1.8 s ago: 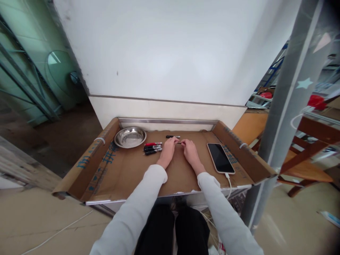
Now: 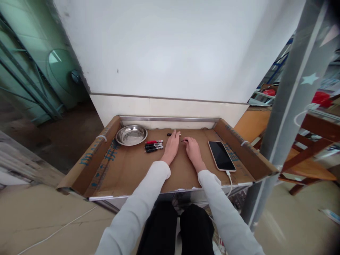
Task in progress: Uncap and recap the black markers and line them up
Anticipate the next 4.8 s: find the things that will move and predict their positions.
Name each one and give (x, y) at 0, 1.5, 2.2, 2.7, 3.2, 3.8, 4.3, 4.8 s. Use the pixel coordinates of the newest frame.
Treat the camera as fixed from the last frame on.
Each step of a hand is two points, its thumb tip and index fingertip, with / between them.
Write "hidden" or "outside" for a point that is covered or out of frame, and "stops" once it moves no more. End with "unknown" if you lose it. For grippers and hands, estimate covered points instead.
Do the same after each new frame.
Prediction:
black marker: (173, 135) (168, 145) (160, 147) (151, 154) (166, 156) (176, 137) (174, 136) (174, 135)
left hand: (175, 141)/(181, 134) (171, 147)/(173, 143) (166, 154)/(169, 148) (167, 155)/(170, 151) (166, 157)/(165, 157) (175, 137)/(175, 132) (167, 131)/(166, 126) (168, 131)/(168, 126)
right hand: (186, 141)/(182, 141) (180, 150)/(181, 133) (185, 148)/(181, 142) (184, 148)/(181, 142) (185, 143)/(180, 142) (180, 137)/(178, 135) stops

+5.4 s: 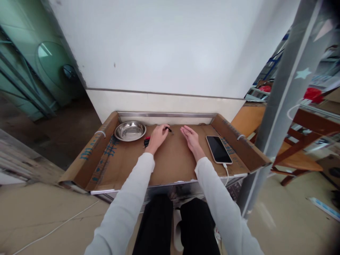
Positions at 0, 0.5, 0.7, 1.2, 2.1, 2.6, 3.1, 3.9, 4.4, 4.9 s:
black marker: (168, 128) (170, 134) stops
black marker: (147, 145) (147, 145) (147, 145) (147, 145) (159, 138) (166, 134) (172, 129) (167, 127) (173, 148) (175, 138)
left hand: (167, 130)/(169, 127) (165, 135)/(169, 135) (167, 137)/(170, 135) (171, 139)/(170, 138) (155, 126)/(157, 124) (155, 126)/(156, 123) (169, 125)/(170, 123) (161, 124)/(161, 122) (171, 149)/(171, 147) (168, 140)/(172, 141)
right hand: (183, 130)/(184, 127) (174, 140)/(169, 133) (175, 141)/(171, 133) (177, 140)/(174, 137) (164, 144)/(159, 143) (170, 136)/(169, 136) (176, 131)/(175, 133) (178, 132)/(177, 130) (185, 129)/(185, 129) (182, 130)/(182, 130)

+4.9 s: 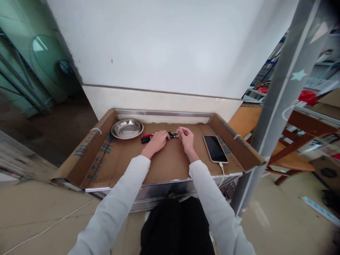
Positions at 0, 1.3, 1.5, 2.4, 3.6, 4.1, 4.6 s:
black marker: (146, 142) (146, 142) (148, 141) (164, 137) (164, 132) (169, 141) (168, 142)
left hand: (165, 139)/(169, 140) (164, 135)/(165, 134) (158, 133)/(160, 132) (163, 139)/(165, 135) (156, 132)/(153, 129) (165, 145)/(168, 144) (164, 144)/(166, 142)
right hand: (180, 129)/(179, 129) (176, 138)/(172, 137) (176, 138)/(173, 137) (175, 130)/(171, 132) (174, 133)/(173, 131) (176, 133)/(176, 132) (170, 145)/(169, 142)

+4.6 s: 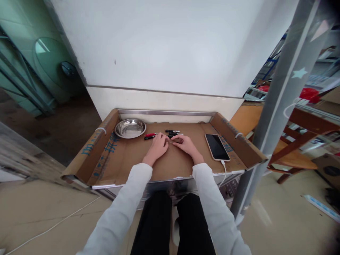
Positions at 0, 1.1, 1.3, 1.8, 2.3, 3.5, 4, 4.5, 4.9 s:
black marker: (150, 138) (150, 138) (150, 138) (154, 138) (161, 135) (167, 131) (168, 138) (170, 141) (173, 144)
left hand: (167, 142)/(168, 141) (168, 138)/(168, 138) (163, 136)/(163, 136) (157, 141)/(156, 137) (164, 137)/(163, 135) (160, 130)/(159, 125) (167, 141)/(170, 140) (167, 143)/(169, 139) (172, 144)/(171, 143)
right hand: (173, 144)/(172, 140) (176, 139)/(174, 138) (173, 140)/(173, 140) (174, 135)/(172, 136) (177, 132)/(174, 132) (179, 134)/(178, 131) (176, 137)/(175, 134) (172, 144)/(169, 143) (178, 140)/(177, 140)

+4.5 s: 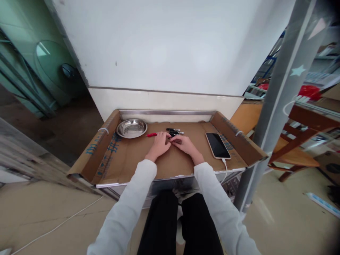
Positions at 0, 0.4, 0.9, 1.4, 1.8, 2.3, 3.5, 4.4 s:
red marker: (154, 135) (154, 135) (154, 135) (154, 135) (154, 132) (157, 131) (170, 132) (171, 138)
left hand: (168, 142)/(170, 139) (173, 143)/(172, 142) (172, 141)/(172, 141) (171, 140)/(170, 140) (160, 136)/(162, 133) (162, 133)/(163, 131) (163, 130)/(161, 125) (169, 143)/(171, 140)
right hand: (173, 143)/(170, 142) (179, 138)/(178, 139) (178, 141)/(177, 139) (178, 137)/(177, 137) (174, 140)/(173, 139) (178, 132)/(176, 132) (178, 134)/(174, 131) (179, 145)/(171, 137)

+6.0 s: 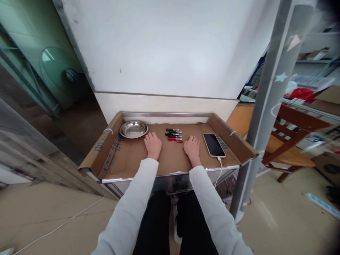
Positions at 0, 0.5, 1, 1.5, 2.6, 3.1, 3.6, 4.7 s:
left hand: (156, 139)/(156, 136) (157, 139)/(156, 136) (173, 144)/(173, 141) (171, 142)/(171, 142) (170, 142)/(170, 143) (171, 140)/(173, 138) (171, 140)/(173, 140) (174, 143)/(174, 141)
right hand: (188, 142)/(188, 138) (188, 142)/(188, 138) (184, 141)/(181, 142) (182, 143)/(182, 140) (182, 137)/(181, 137) (177, 140)/(173, 139) (178, 139)/(174, 139) (185, 138)/(183, 138)

